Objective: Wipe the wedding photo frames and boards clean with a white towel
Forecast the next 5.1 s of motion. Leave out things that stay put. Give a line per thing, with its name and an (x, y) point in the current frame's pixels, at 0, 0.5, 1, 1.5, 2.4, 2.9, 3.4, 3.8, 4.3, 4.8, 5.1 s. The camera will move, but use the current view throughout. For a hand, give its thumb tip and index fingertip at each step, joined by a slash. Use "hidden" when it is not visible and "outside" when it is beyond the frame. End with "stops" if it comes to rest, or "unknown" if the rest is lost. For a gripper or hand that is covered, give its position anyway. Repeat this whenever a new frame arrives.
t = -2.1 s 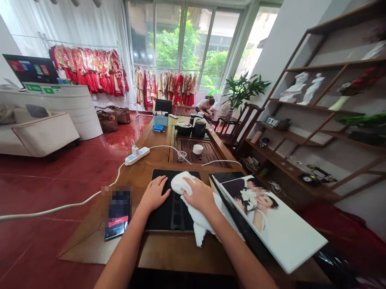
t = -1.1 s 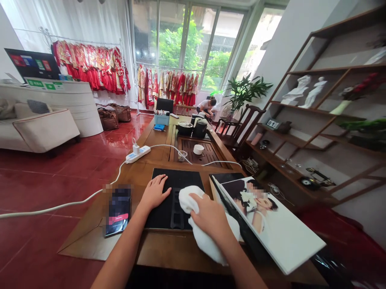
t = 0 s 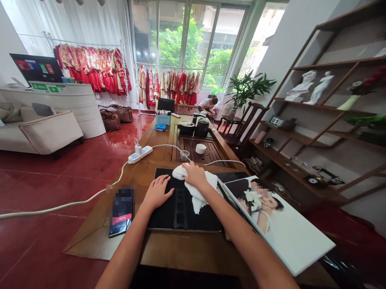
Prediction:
white towel: (195, 185) (198, 173) (201, 184) (191, 185) (206, 223) (200, 205) (207, 211) (204, 197) (196, 217) (212, 195) (196, 200)
right hand: (186, 177)/(184, 167) (187, 166)/(187, 157) (191, 175)/(188, 167) (179, 182)/(173, 175) (192, 224)/(183, 217) (189, 208)/(181, 200) (196, 213)/(185, 203) (193, 190)/(190, 180) (180, 217)/(173, 204) (197, 186)/(193, 179) (181, 192)/(176, 183)

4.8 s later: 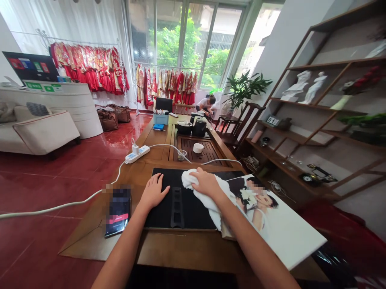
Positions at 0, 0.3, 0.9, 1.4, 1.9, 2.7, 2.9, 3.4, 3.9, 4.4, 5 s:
white towel: (208, 193) (193, 199) (188, 183) (200, 186) (219, 231) (197, 193) (201, 201) (220, 233) (199, 200) (202, 192) (204, 202)
right hand: (193, 186)/(190, 178) (177, 191)/(173, 182) (172, 178)/(169, 169) (189, 177)/(187, 170) (201, 219)/(194, 211) (188, 184)/(185, 175) (191, 194)/(187, 183) (204, 219)/(195, 207) (185, 194)/(181, 186) (191, 181)/(190, 175) (193, 199)/(188, 194)

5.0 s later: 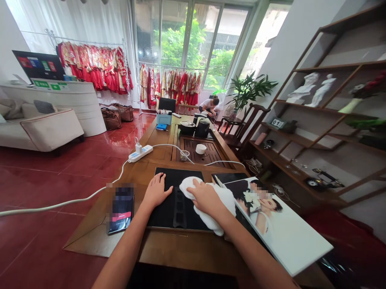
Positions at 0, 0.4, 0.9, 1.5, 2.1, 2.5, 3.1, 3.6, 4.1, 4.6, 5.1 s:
white towel: (207, 203) (223, 236) (223, 202) (199, 189) (191, 201) (206, 186) (194, 211) (206, 197) (202, 221) (203, 217) (209, 200)
right hand: (196, 200)/(191, 194) (207, 236)/(200, 231) (209, 193)/(200, 181) (188, 182)/(185, 173) (178, 205)/(169, 195) (194, 178)/(192, 171) (183, 220)/(172, 211) (193, 191)/(188, 183) (187, 225)/(180, 216) (187, 220)/(180, 212) (194, 191)/(190, 183)

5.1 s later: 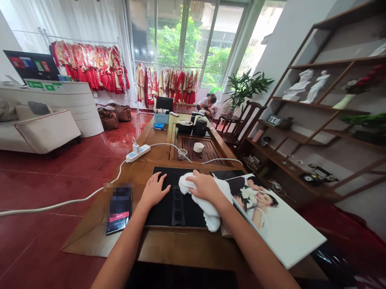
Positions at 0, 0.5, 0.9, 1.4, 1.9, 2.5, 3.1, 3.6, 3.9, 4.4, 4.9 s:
white towel: (206, 197) (194, 195) (196, 182) (196, 191) (204, 212) (210, 231) (209, 228) (202, 199) (208, 207) (220, 238) hidden
right hand: (191, 189)/(187, 181) (174, 185)/(172, 177) (185, 171)/(184, 165) (180, 188)/(175, 182) (190, 219)/(183, 209) (195, 246)/(184, 229) (197, 232)/(186, 215) (192, 180)/(193, 173) (195, 191)/(194, 184) (203, 221)/(198, 209) unknown

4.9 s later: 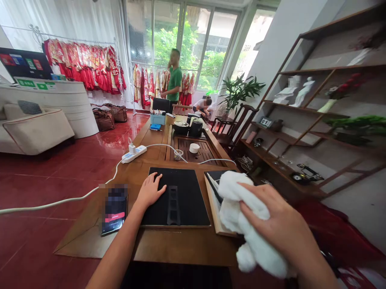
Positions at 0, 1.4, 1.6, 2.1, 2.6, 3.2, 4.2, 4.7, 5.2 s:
wooden photo frame with black back: (174, 197) (174, 197) (174, 197) (174, 197) (176, 197) (179, 191) (187, 176) (193, 171) (183, 177)
left hand: (165, 186)/(162, 176) (165, 185)/(163, 175) (165, 185)/(163, 175) (159, 181)/(152, 174) unknown

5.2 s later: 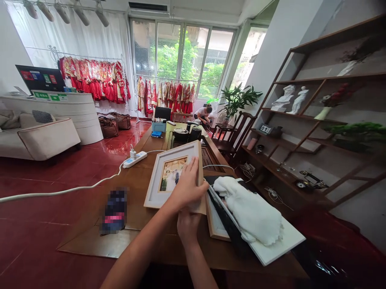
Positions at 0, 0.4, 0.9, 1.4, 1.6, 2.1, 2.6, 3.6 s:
wooden photo frame with black back: (176, 178) (178, 185) (174, 184) (172, 188) (171, 189) (170, 191) stops
left hand: (206, 183)/(200, 157) (157, 177)/(152, 170) (152, 180)/(150, 176) (151, 182)/(148, 178) (151, 184)/(148, 180) (149, 185)/(148, 184) (150, 186)/(148, 187) (151, 188)/(146, 180)
right hand: (182, 203)/(191, 191) (195, 207)/(200, 193) (204, 201)/(197, 191) (196, 188)/(196, 181) (194, 191)/(193, 186) (193, 193)/(193, 189) (194, 196)/(192, 193) (205, 195)/(207, 182)

